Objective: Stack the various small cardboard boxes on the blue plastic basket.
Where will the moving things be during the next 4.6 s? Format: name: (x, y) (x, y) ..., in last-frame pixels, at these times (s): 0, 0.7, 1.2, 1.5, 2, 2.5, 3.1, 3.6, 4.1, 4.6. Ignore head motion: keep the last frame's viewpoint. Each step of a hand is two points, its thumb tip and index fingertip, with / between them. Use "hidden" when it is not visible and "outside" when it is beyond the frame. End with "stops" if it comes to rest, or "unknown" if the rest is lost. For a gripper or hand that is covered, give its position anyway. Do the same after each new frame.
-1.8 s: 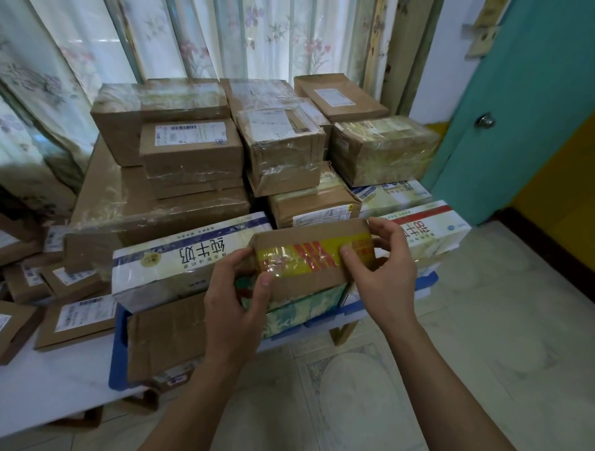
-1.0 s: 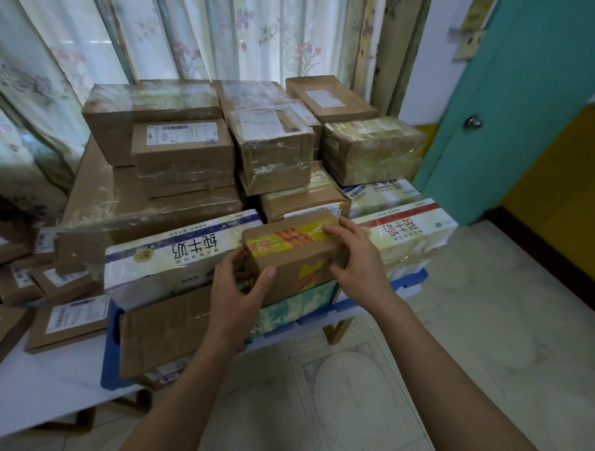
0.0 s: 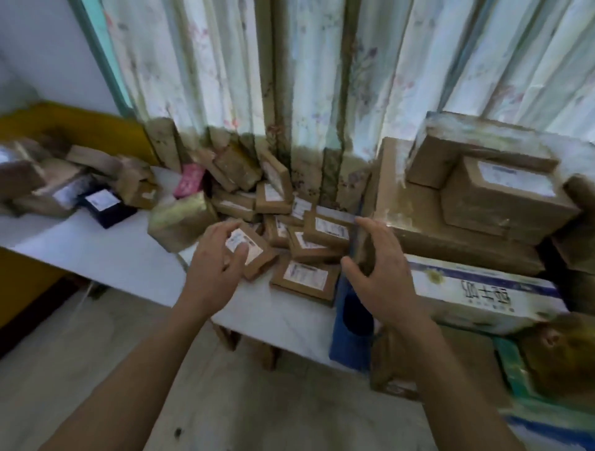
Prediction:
pink cardboard box: (191, 180) (191, 180) (191, 180) (191, 180) (183, 172) (187, 151) (302, 270) (412, 323) (454, 325) (465, 322)
left hand: (243, 242)/(241, 225) (88, 197)/(86, 188) (161, 153)/(165, 153) (191, 147)/(195, 145) (176, 159)/(184, 167) (177, 131)/(181, 126) (277, 229)/(284, 222) (346, 332)/(350, 287) (413, 369)/(389, 295) (430, 362)/(400, 290)
right hand: (344, 256)/(357, 221) (172, 200)/(181, 181) (203, 171)/(213, 161) (214, 169)/(227, 163) (165, 183)/(196, 179) (187, 154)/(202, 142) (294, 317)/(334, 327) (485, 360)/(503, 347) (524, 349)/(546, 335) (467, 404)/(476, 408)

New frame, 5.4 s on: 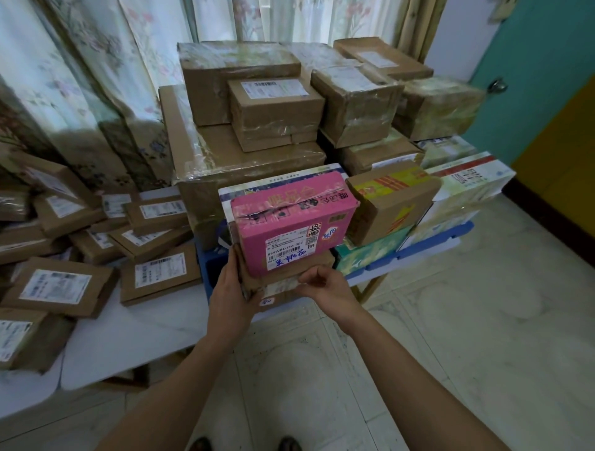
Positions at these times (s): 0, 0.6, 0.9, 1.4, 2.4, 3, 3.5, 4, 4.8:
brown box wrapped in glossy clear tape: outside outside outside outside outside outside outside outside (9, 248)
left hand: (266, 290)/(234, 244) (271, 275)/(238, 250) (266, 269)/(248, 247) (263, 269)/(243, 242) (172, 257)/(150, 230) outside outside outside outside
right hand: (296, 288)/(300, 283) (326, 270)/(325, 266) (330, 258)/(333, 242) (329, 247)/(351, 215) (270, 228)/(277, 197) outside outside outside outside

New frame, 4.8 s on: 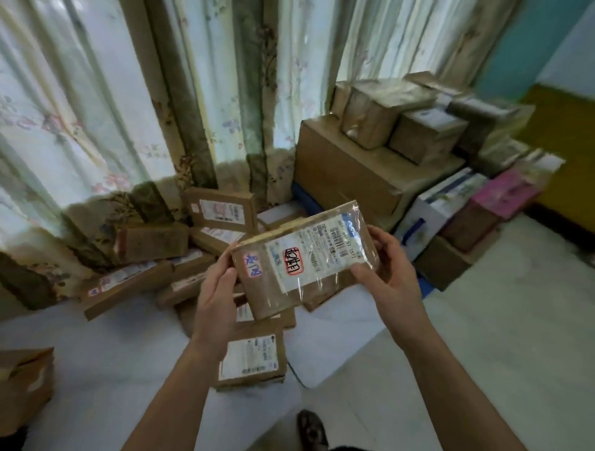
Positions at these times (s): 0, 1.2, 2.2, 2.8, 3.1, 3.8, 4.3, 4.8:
brown box wrapped in glossy clear tape: (305, 259) (477, 149) (462, 153) (479, 155) (477, 158) (488, 157) (484, 160) (484, 160)
left hand: (231, 263)/(243, 243) (488, 138)/(452, 126) (474, 138)/(455, 136) (490, 144)/(482, 137) (492, 153)/(471, 142) (462, 155)/(435, 141) (318, 256)/(272, 252) (140, 381)/(91, 381)
right hand: (349, 263)/(366, 228) (531, 143)/(537, 121) (508, 146)/(508, 127) (522, 149)/(526, 127) (524, 159)/(522, 135) (512, 146)/(510, 119) (395, 214)/(378, 177) (265, 299)/(248, 267)

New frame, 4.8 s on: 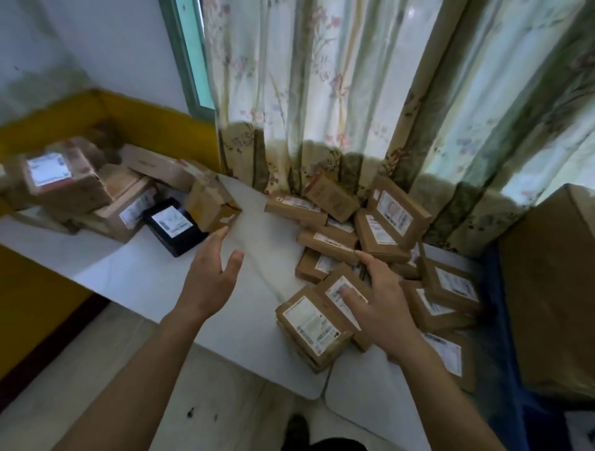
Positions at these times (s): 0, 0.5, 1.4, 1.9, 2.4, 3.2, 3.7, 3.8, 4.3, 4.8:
worn brown box with orange tape: (212, 204) (212, 204) (233, 167) (354, 236) outside outside outside outside outside outside
left hand: (240, 249)/(226, 226) (164, 221)/(152, 210) (214, 141)/(222, 152) (335, 210)/(339, 200) outside outside outside outside outside outside
right hand: (343, 284)/(355, 251) (237, 229)/(248, 208) (220, 182)/(233, 167) (355, 262)/(426, 263) outside outside outside outside outside outside

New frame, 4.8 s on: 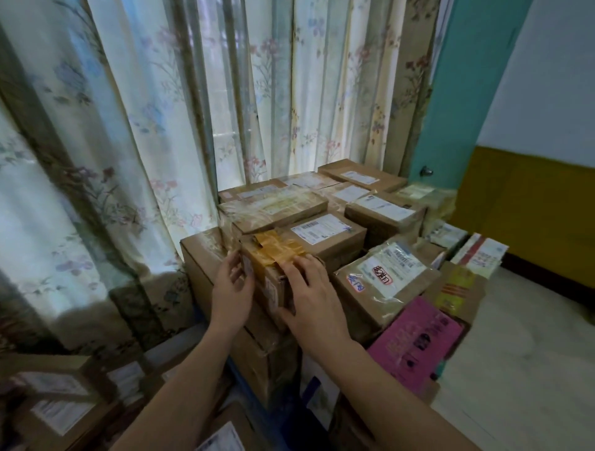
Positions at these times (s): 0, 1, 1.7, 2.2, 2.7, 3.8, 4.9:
right hand: (275, 303)/(284, 255) outside unknown

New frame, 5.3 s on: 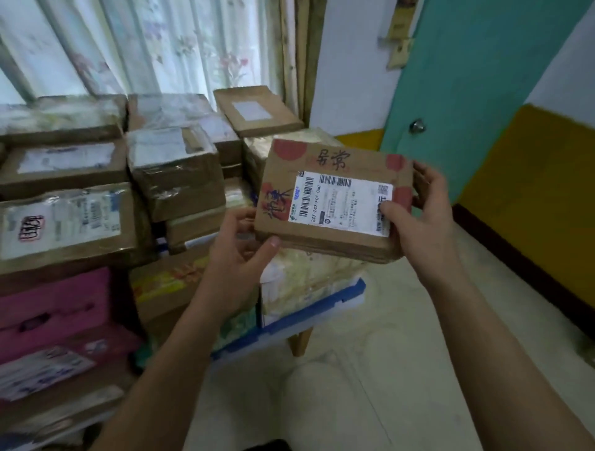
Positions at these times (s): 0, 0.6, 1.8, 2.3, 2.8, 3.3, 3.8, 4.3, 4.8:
brown box with red circles and white label: (335, 200) (314, 191) hidden hidden hidden hidden hidden hidden hidden
left hand: (275, 238)/(267, 216) (290, 219)/(272, 196) unknown
right hand: (383, 204)/(409, 162) (340, 172)/(344, 150) outside unknown

